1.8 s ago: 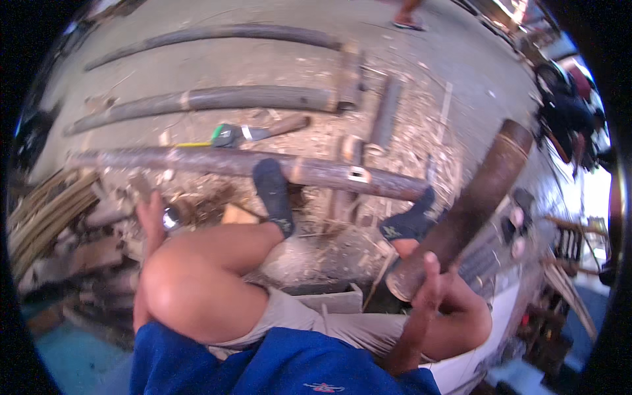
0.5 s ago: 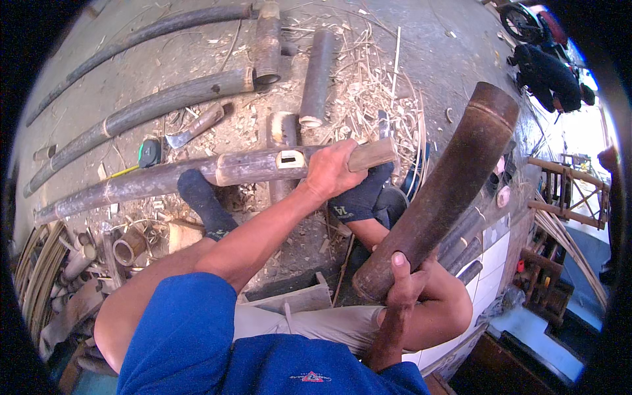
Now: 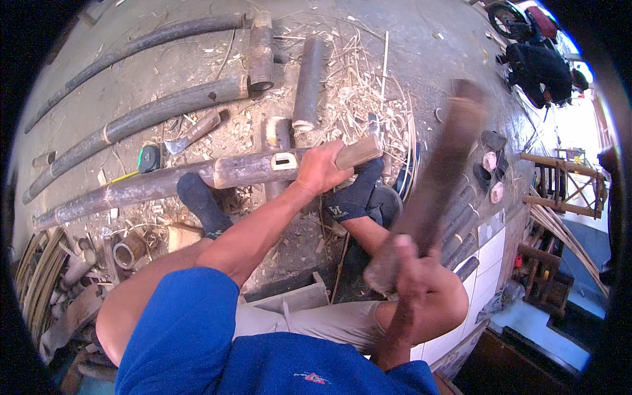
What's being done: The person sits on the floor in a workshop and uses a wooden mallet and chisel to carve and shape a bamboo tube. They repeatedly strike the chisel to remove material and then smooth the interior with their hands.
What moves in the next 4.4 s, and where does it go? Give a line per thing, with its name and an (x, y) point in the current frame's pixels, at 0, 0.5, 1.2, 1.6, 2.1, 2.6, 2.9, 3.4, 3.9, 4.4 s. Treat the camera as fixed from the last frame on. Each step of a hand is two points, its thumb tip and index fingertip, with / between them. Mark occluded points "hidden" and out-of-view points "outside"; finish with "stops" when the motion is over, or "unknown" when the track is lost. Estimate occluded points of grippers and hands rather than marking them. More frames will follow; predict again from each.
short thick bamboo mallet: (434, 186) (505, 222) (402, 208) (382, 203) (344, 169) (224, 158) (181, 160) (196, 164) (222, 138) (441, 201)
wooden-handled carving chisel: (339, 159) (337, 159) (331, 159) (315, 154) (225, 160) (230, 173) (235, 174) (237, 174) (241, 171) (352, 169)
left hand: (351, 171)/(341, 154) (344, 170)/(338, 155) (339, 171)/(334, 157) (321, 157)/(315, 140) (224, 143)/(228, 147) (238, 150)/(235, 147) (241, 154)/(239, 147) (242, 154)/(246, 155) (256, 158)/(257, 158) (367, 180)/(357, 158)
right hand: (400, 238)/(415, 217) (459, 237)/(454, 227) (408, 233)/(419, 211) (375, 235)/(399, 205) (333, 229)/(373, 182) (289, 208)/(259, 134) (256, 205)/(214, 142) (223, 189)/(176, 126) (294, 188)/(278, 112) (419, 246)/(436, 223)

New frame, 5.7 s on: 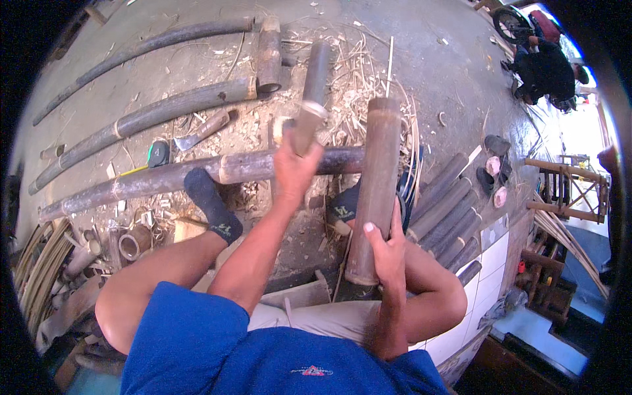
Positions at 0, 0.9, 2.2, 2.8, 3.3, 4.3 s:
short thick bamboo mallet: (376, 190) (311, 195) (294, 244) stops
wooden-handled carving chisel: (304, 133) (234, 154) (317, 212) (290, 213) (321, 181) (274, 207)
left hand: (315, 147)/(305, 134) (241, 137)/(245, 145) (267, 189)/(264, 151) (294, 186)/(275, 157) (299, 182)/(276, 156) (280, 182)/(276, 154)
right hand: (367, 224)/(389, 200) (327, 263)/(351, 218) (312, 197)/(314, 189) (281, 198)/(285, 199) (310, 189)/(317, 184) (268, 178)/(266, 186)

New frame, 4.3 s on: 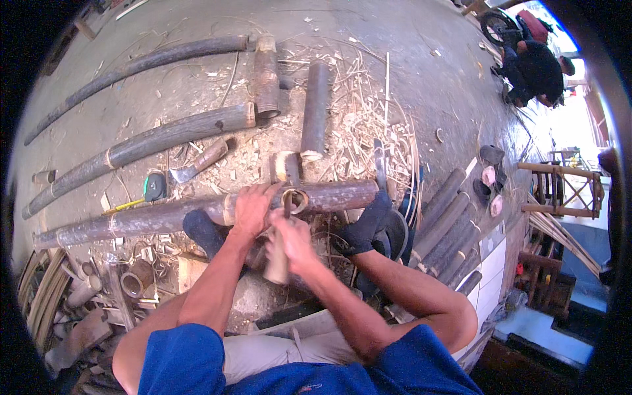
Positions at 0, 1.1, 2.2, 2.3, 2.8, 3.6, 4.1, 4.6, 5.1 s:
wooden-handled carving chisel: (281, 242) (318, 240) (335, 212) (324, 230) (261, 220) (313, 245) (312, 261) (311, 274) (311, 274)
left hand: (284, 214)/(279, 184) (304, 215)/(277, 190) (295, 207)/(273, 187) (287, 219)/(267, 188) (274, 213)/(263, 187) (288, 197)/(273, 170) (331, 250)/(320, 239) (325, 249)/(310, 233) (408, 291)/(402, 272)
right hand: (273, 212)/(271, 220) (299, 230)/(304, 230) (312, 216)/(319, 209) (305, 231)/(313, 224) (272, 192)/(264, 199) (293, 258)/(311, 232) (292, 261)/(300, 248) (425, 236)/(396, 206) (472, 247)/(466, 206)

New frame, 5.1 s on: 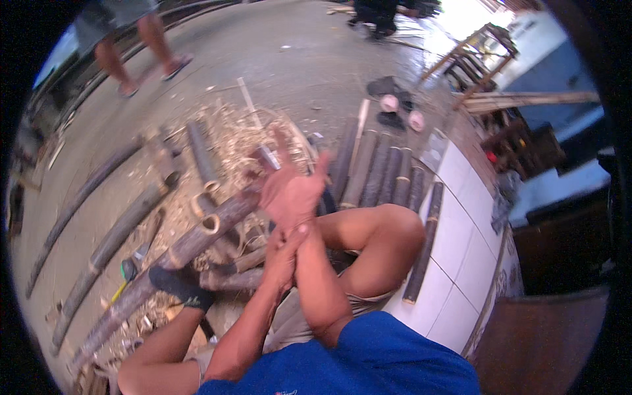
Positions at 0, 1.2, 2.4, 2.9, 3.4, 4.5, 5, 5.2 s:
left hand: (303, 226)/(302, 217) (287, 236)/(295, 235) (286, 233)/(311, 238) (289, 233)/(312, 236) (292, 238)/(306, 236) (275, 239)/(301, 243) (280, 238)/(302, 240) (283, 237)/(310, 241)
right hand: (323, 152)/(275, 129) (290, 169)/(245, 158) (310, 171)/(301, 168) (267, 174)/(259, 175) (269, 182)/(231, 181) (299, 184)/(305, 173) (249, 195)/(242, 195) (289, 179)/(292, 170)

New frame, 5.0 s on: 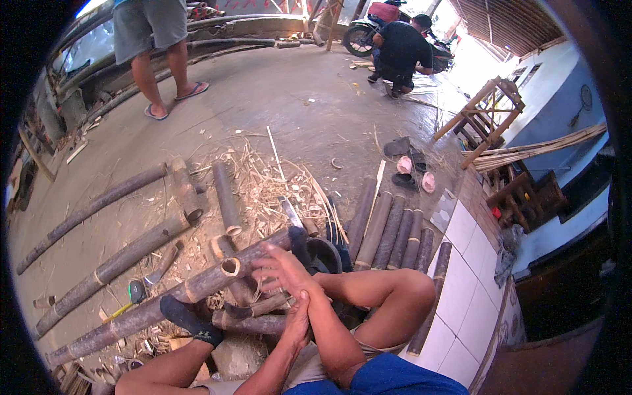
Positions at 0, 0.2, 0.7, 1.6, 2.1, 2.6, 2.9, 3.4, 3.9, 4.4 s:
wooden-handled carving chisel: (259, 307) (259, 307) (261, 301) (206, 219) (200, 251) (249, 242) (229, 229) (230, 235) (204, 252) (204, 249)
left hand: (300, 290)/(320, 293) (303, 289)/(328, 295) (267, 290)/(270, 294) (206, 215)/(230, 230) (188, 252)/(212, 245) (254, 228)/(261, 257) (222, 221)/(234, 244) (224, 231)/(230, 243) (201, 258)/(209, 258) (202, 252)/(212, 254)
right hand: (275, 246)/(265, 245) (314, 236)/(316, 227) (279, 289)/(277, 275) (204, 197)/(212, 200) (180, 247)/(191, 248) (261, 217)/(260, 224) (226, 210)/(226, 214) (217, 213)/(217, 218) (184, 243)/(191, 249) (182, 239)/(188, 246)

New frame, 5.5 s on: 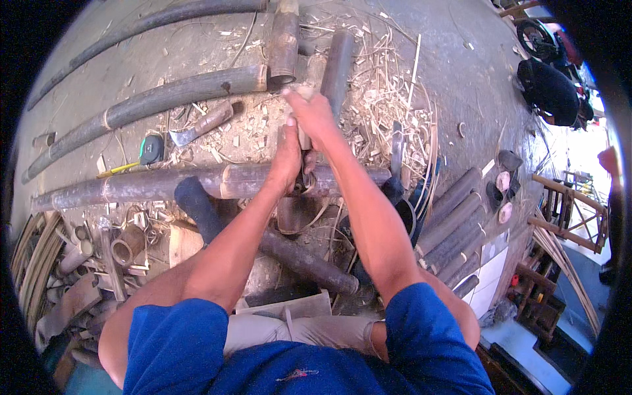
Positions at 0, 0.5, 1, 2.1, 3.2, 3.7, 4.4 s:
wooden-handled carving chisel: (304, 133) (341, 155) (251, 172) (346, 179) (341, 170) (291, 136) (395, 130)
left hand: (290, 118)/(315, 145) (344, 137)/(330, 163) (249, 175)/(257, 163) (355, 158)/(339, 167) (347, 152)/(329, 183) (292, 135)/(289, 153) (283, 105)/(273, 99)
right hand: (293, 92)/(294, 105) (368, 123)/(360, 126) (219, 166)/(229, 159) (381, 140)/(370, 142) (364, 134)/(358, 135) (279, 96)/(278, 107) (436, 134)/(416, 125)

